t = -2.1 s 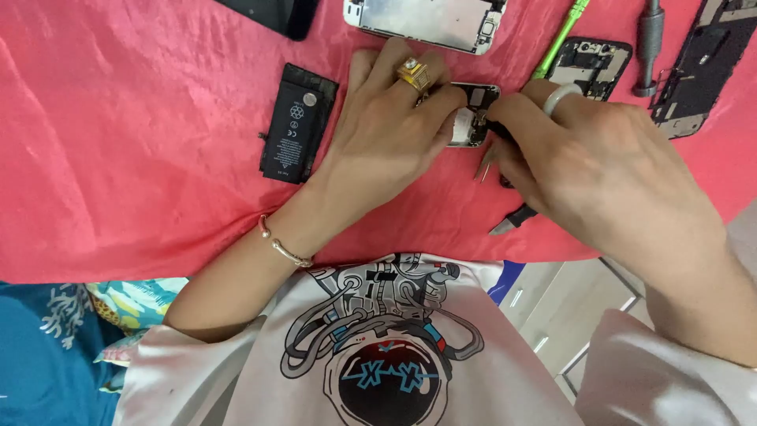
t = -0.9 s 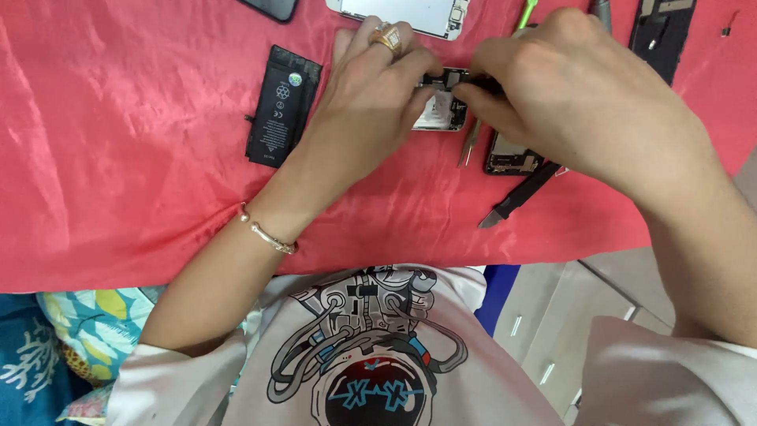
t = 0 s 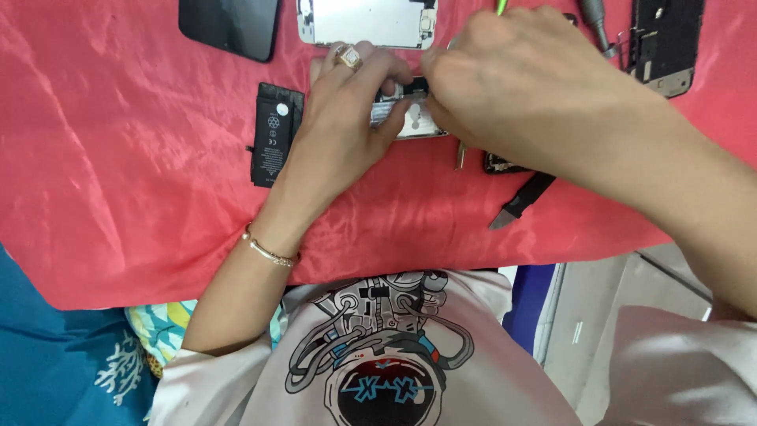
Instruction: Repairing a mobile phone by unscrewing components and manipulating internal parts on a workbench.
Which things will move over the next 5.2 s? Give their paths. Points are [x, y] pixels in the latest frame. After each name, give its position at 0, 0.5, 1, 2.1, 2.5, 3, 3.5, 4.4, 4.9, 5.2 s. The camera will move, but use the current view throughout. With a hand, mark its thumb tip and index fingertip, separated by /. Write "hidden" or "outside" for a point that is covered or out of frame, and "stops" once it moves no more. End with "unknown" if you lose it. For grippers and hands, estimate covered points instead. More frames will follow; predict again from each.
black precision screwdriver: hidden hidden [498, 88] [500, 98] [502, 100] [501, 101] [501, 100] [481, 90] [515, 94] [519, 101]
left hand: [402, 101]/[406, 85] [388, 91]/[408, 86] [390, 91]/[416, 81] [429, 85]/[425, 78] [431, 84]/[428, 78] [429, 86]/[426, 76] [430, 88]/[427, 78] [400, 87]/[417, 75] [437, 99]/[430, 78] [442, 99]/[438, 89]
right hand: [437, 87]/[481, 86] [454, 83]/[482, 83] [471, 89]/[504, 92] [481, 100]/[486, 89] [481, 98]/[486, 91] [482, 101]/[486, 91] [482, 98]/[484, 91] [473, 95]/[466, 107] [489, 98]/[493, 87] [489, 105]/[498, 94]

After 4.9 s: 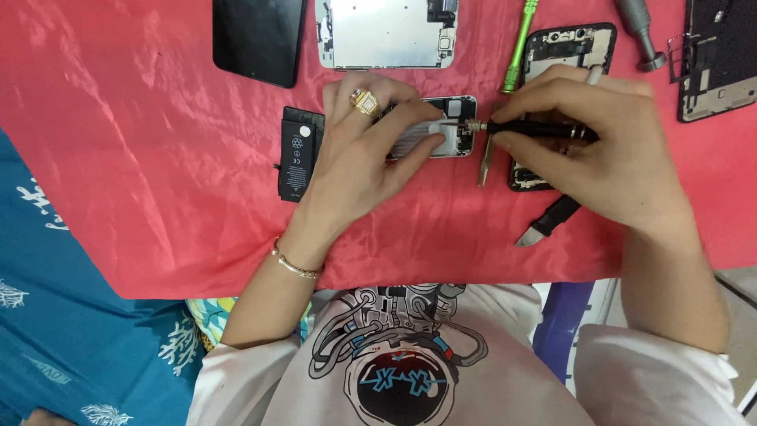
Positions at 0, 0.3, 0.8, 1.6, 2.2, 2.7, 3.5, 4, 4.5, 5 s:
black precision screwdriver: [520, 128] [525, 135] [525, 142] [526, 249] [536, 259] [531, 222] [514, 136] [518, 134] [526, 167] [536, 213]
left hand: [442, 131]/[434, 111] [445, 132]/[441, 122] [449, 137]/[449, 127] [444, 248]/[444, 232] [456, 257]/[453, 246] [451, 223]/[452, 210] [430, 105]/[430, 90] [434, 101]/[437, 97] [447, 148]/[451, 137] [458, 206]/[461, 190]
right hand: [494, 131]/[497, 122] [495, 137]/[502, 128] [497, 146]/[507, 133] [506, 253]/[516, 238] [512, 260]/[524, 249] [511, 235]/[520, 215] [495, 147]/[505, 126] [495, 145]/[508, 127] [508, 174]/[522, 155] [514, 216]/[523, 196]

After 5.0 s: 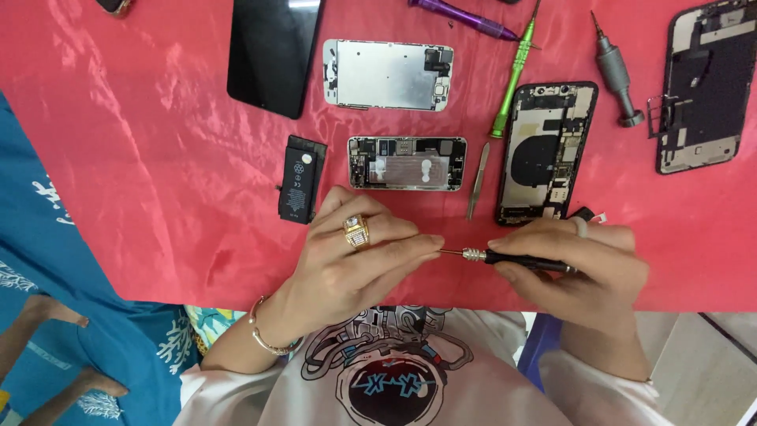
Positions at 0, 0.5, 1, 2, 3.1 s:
black precision screwdriver: [509, 259] [510, 269] [510, 252] [522, 227] [527, 216]
left hand: [436, 250]/[437, 239] [443, 278]/[440, 262] [445, 258]/[442, 244] [409, 116]/[404, 76] [409, 77]/[408, 70]
right hand: [490, 260]/[498, 243] [508, 262]/[498, 250] [506, 246]/[499, 234] [521, 220]/[518, 210] [524, 205]/[525, 200]

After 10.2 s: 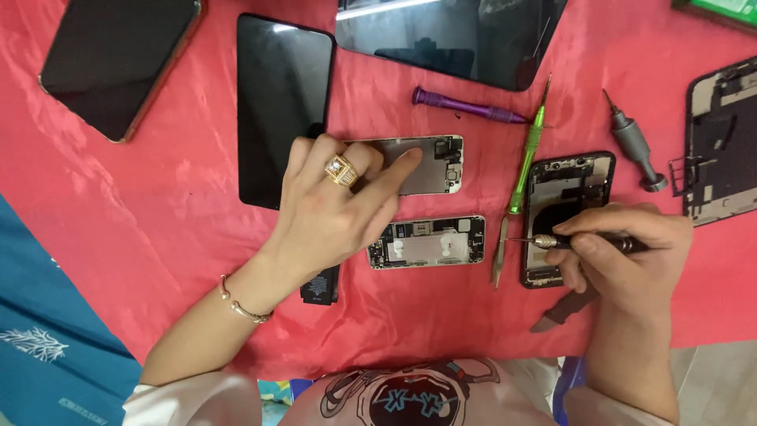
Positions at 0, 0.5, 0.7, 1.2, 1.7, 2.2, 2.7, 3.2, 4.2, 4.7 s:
black precision screwdriver: [574, 243] [571, 246] [571, 244] [571, 246] [572, 248] [572, 250] [572, 248] [571, 249] [567, 250] [551, 255]
left hand: [391, 170]/[413, 150] [389, 167]/[402, 151] [396, 162]/[392, 158] [397, 162]/[403, 154] [398, 167]/[392, 159] [405, 177]/[398, 172] [397, 174]/[400, 166] [391, 169]/[392, 163] [376, 178]/[363, 177] [352, 170]/[346, 166]
right hand: [577, 231]/[566, 225] [576, 234]/[568, 227] [577, 233]/[568, 226] [574, 235]/[566, 227] [571, 234]/[565, 227] [573, 236]/[565, 228] [580, 240]/[567, 229] [577, 241]/[567, 227] [562, 241]/[557, 232] [539, 242]/[541, 240]

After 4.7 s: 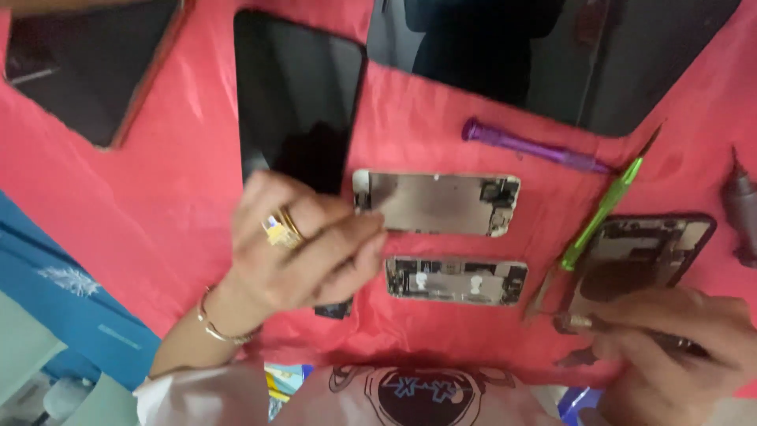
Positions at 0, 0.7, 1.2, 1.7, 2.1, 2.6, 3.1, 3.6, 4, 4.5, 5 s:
black precision screwdriver: [615, 328] [653, 408] outside outside outside outside outside [548, 409] [552, 414] [548, 412] [510, 380]
open silver phone housing: [457, 282] [460, 289] [473, 329] [476, 325] [417, 333] [438, 386] [431, 400] [435, 415] [434, 424] [428, 396] [430, 360]
left hand: [382, 230]/[375, 219] [431, 328]/[428, 296] [461, 369]/[440, 359] [444, 374]/[431, 360] [434, 385]/[418, 371] [434, 424]/outside outside/[430, 423] outside outside/[465, 423] outside/[416, 417] [467, 396]/[428, 370]
right hand: [602, 307]/[605, 307] [650, 391]/[642, 381] outside outside/[647, 424] outside/[625, 420] outside [572, 416]/[567, 407] [533, 402]/[535, 393] [535, 406]/[537, 402] [538, 405]/[531, 401] [498, 377]/[497, 371]

